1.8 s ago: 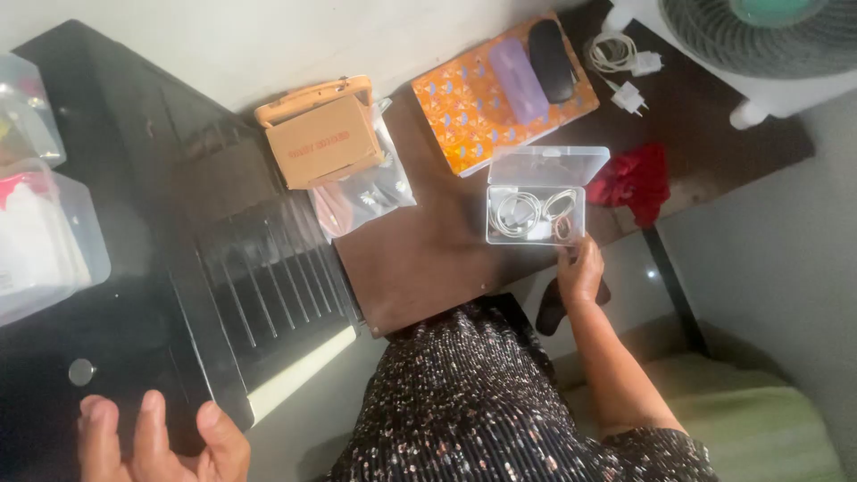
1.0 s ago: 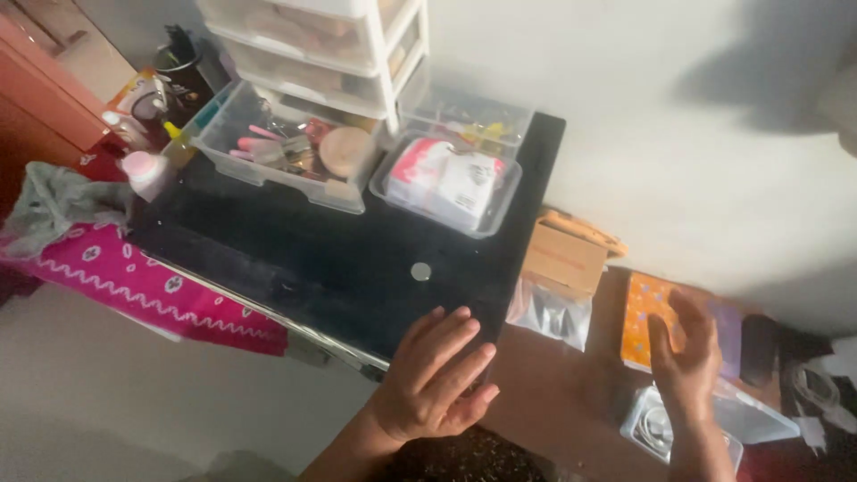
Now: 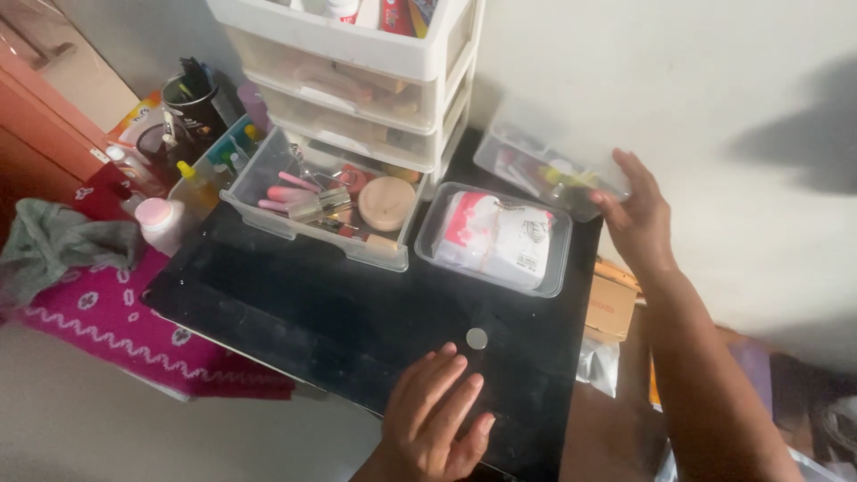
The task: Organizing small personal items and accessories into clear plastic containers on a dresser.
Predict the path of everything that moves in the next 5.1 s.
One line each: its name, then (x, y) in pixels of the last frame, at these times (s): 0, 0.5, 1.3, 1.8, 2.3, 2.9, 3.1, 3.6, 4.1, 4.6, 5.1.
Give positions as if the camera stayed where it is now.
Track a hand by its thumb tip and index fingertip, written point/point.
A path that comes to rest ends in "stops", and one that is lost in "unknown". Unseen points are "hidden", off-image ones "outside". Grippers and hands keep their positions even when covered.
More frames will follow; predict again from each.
large clear plastic box with hinged lid: (552, 163) (748, 314) outside outside outside outside outside outside outside outside (631, 476)
yellow flower brooch: (569, 178) (763, 372) outside outside outside outside outside outside outside outside outside
left hand: (486, 423)/(475, 378) outside outside outside/(649, 458) outside outside (607, 473)/outside (590, 459)/outside (583, 452)/(603, 479) (596, 455)/(621, 481) (588, 446)/(614, 470)
right hand: (587, 197)/(615, 156) (784, 398)/(849, 373) outside outside outside outside outside outside outside outside outside

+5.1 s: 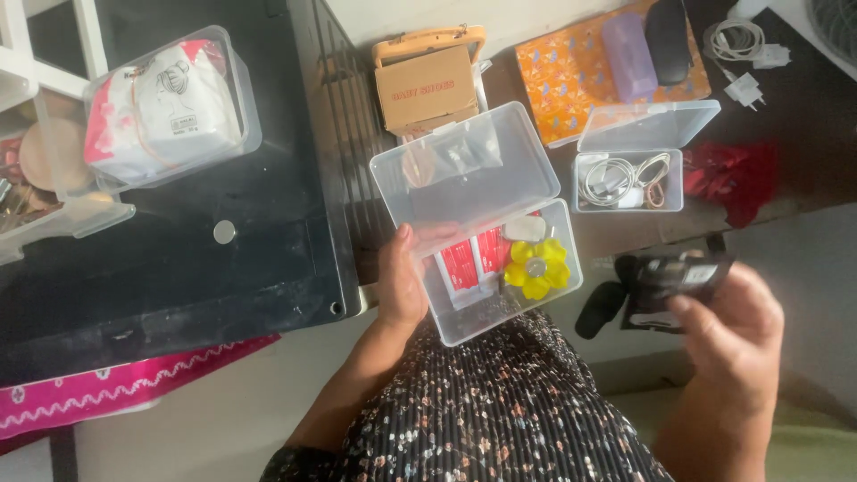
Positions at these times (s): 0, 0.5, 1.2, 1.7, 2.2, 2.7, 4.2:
large clear plastic box with hinged lid: (482, 225) (492, 235) (496, 251) (502, 255) (501, 258) stops
black sachet: (674, 285) (511, 291) (492, 318) (491, 330) (506, 340) (501, 335) (517, 325)
red and white card: (461, 269) (470, 278) (467, 284) (471, 291) (501, 286) (507, 313) (507, 280)
yellow flower brooch: (537, 268) (543, 260) hidden hidden hidden hidden (526, 296)
left hand: (399, 229)/(447, 231) (413, 234)/(463, 241) (427, 240)/(472, 250) (434, 238)/(476, 253) (429, 241)/(472, 252) (428, 242)/(467, 251) (435, 245)/(476, 250)
right hand: (686, 309)/(697, 277) (536, 298)/(513, 284) (504, 285)/(491, 269) (486, 287)/(498, 277) (504, 322)/(503, 311) (545, 312)/(551, 328) (536, 285)/(535, 268)

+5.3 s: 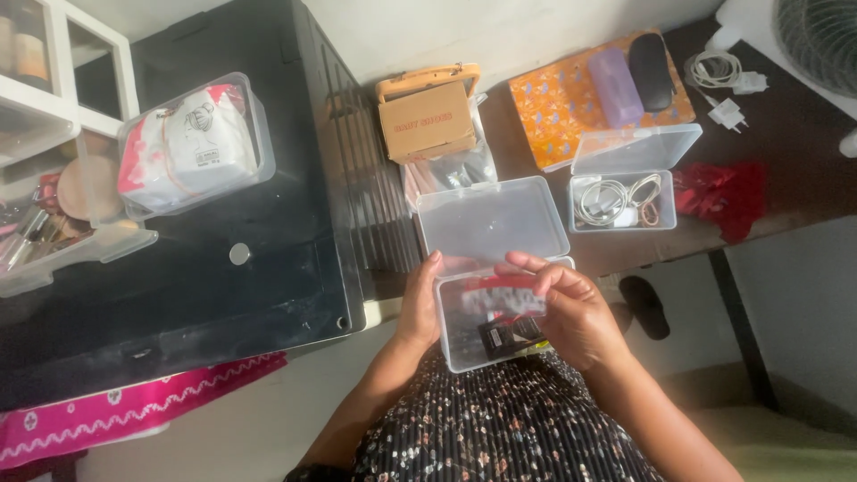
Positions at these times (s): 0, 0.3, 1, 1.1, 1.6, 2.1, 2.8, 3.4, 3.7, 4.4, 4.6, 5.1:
large clear plastic box with hinged lid: (498, 270) (496, 268) (496, 269) (495, 268) (498, 270) (503, 272) (528, 274) (568, 265) (558, 261) (545, 252) (547, 253) (551, 256)
black sachet: (514, 335) (507, 336) (513, 328) (513, 327) (513, 331) (522, 330) (533, 327) (550, 323) (543, 332) (552, 312) (549, 317) hidden
red and white card: (506, 295) (499, 292) (497, 274) (497, 275) (498, 278) (484, 303) (510, 296) (536, 292) (526, 292) (606, 248) (580, 284) (536, 301)
yellow flower brooch: hidden hidden hidden hidden hidden (532, 299) hidden hidden hidden (597, 302) (599, 311) hidden
left hand: (432, 254)/(470, 263) (427, 256)/(463, 262) (426, 257)/(458, 262) (425, 258)/(454, 262) (430, 258)/(462, 265) (432, 257)/(474, 266) (466, 258)/(501, 267) (512, 250)/(541, 259) (496, 248)/(529, 254) (471, 241)/(510, 248) (475, 239)/(511, 246) (484, 242)/(520, 251)
right hand: (543, 285)/(541, 291) (533, 299)/(540, 311) (532, 291)/(519, 259) (532, 291)/(524, 257) (534, 294)/(526, 262) (552, 298)/(542, 281) (561, 290)/(563, 293) (553, 278)/(563, 282) (545, 281)/(546, 276) (622, 257)/(628, 253) (618, 289)/(618, 283) (573, 321)/(556, 306)

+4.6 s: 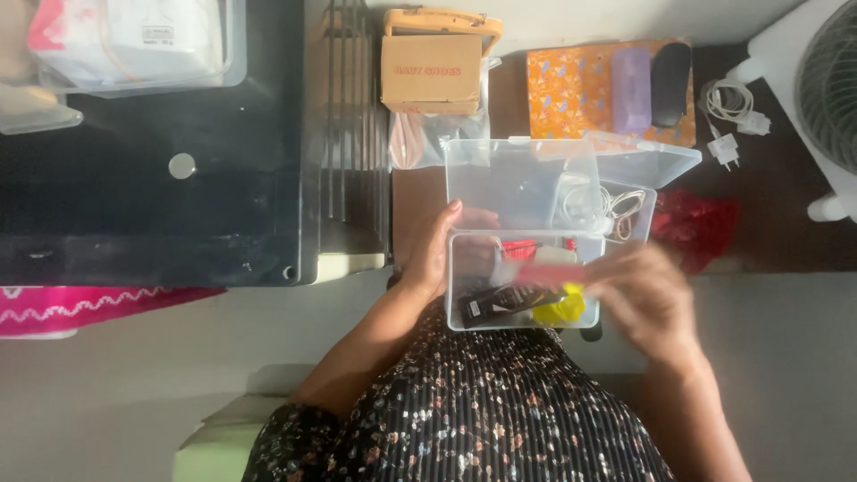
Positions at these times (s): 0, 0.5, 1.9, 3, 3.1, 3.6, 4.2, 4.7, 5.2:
large clear plastic box with hinged lid: (524, 234) (527, 239) (463, 285) (480, 275) (480, 271) (481, 274) (484, 294) (478, 295) (491, 284)
black sachet: (509, 301) hidden (106, 189) stops
red and white card: (549, 274) (499, 282) (107, 177) stops
yellow flower brooch: (560, 305) hidden (497, 352) (494, 310) (494, 307) (570, 250) (299, 178) (240, 149) (240, 149)
left hand: (452, 201)/(488, 219) (461, 208)/(497, 226) (392, 254)/(438, 271) (419, 243)/(456, 255) (419, 242)/(457, 257) (417, 240)/(452, 245) (431, 238)/(470, 260) (417, 246)/(456, 267) (431, 248)/(470, 265)
right hand: (587, 289)/(589, 282) (532, 310)/(519, 291) (459, 326)/(451, 291) (501, 330)/(493, 319) (507, 309)/(498, 295) (607, 226)/(583, 220) (287, 214)/(249, 136) (218, 143)/(166, 83) (501, 315)/(506, 289)

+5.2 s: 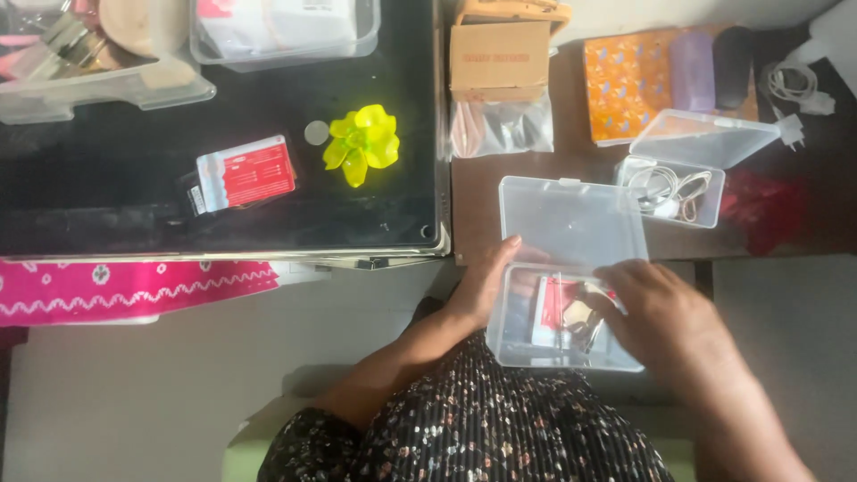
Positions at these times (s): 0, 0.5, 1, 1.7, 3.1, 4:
large clear plastic box with hinged lid: (569, 273) (576, 291) (545, 274) (545, 267) (555, 274) (541, 260)
yellow flower brooch: (362, 142) (362, 142) (399, 96) (385, 87) (348, 115) (348, 115)
left hand: (510, 238)/(544, 257) (514, 230)/(539, 215) (495, 232)/(527, 250) (488, 229)/(523, 246) (479, 234)/(516, 245) (485, 239)/(518, 249)
right hand: (595, 298)/(598, 274) (421, 226)/(406, 154) (431, 60)/(412, 69) (419, 90)/(404, 70) (389, 174)/(374, 137) (546, 276)/(546, 274)

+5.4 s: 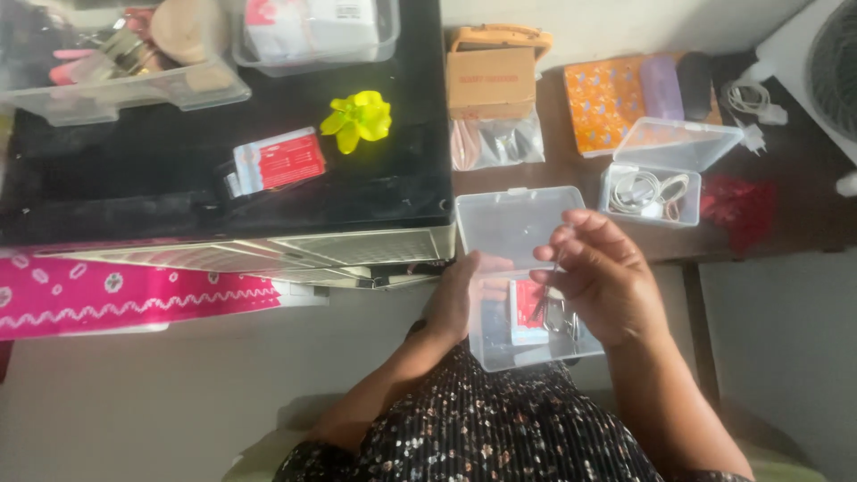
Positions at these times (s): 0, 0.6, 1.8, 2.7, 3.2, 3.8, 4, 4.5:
large clear plastic box with hinged lid: (530, 278) (521, 277) (554, 307) (574, 260) (613, 260) (615, 247) (619, 249) (607, 247)
thin metal tweezers: (546, 284) hidden (251, 113) hidden hidden hidden hidden hidden
left hand: (475, 252)/(504, 259) (482, 250)/(508, 269) (497, 258)/(517, 258) (507, 253)/(542, 262) (541, 241)/(578, 254) (546, 228)/(579, 241) stops
right hand: (573, 250)/(570, 217) (240, 157)/(242, 139) (596, 315)/(583, 277) (560, 336)/(565, 299) (602, 347)/(589, 314) (661, 288)/(660, 278) (641, 279)/(647, 263) (703, 282)/(702, 273)

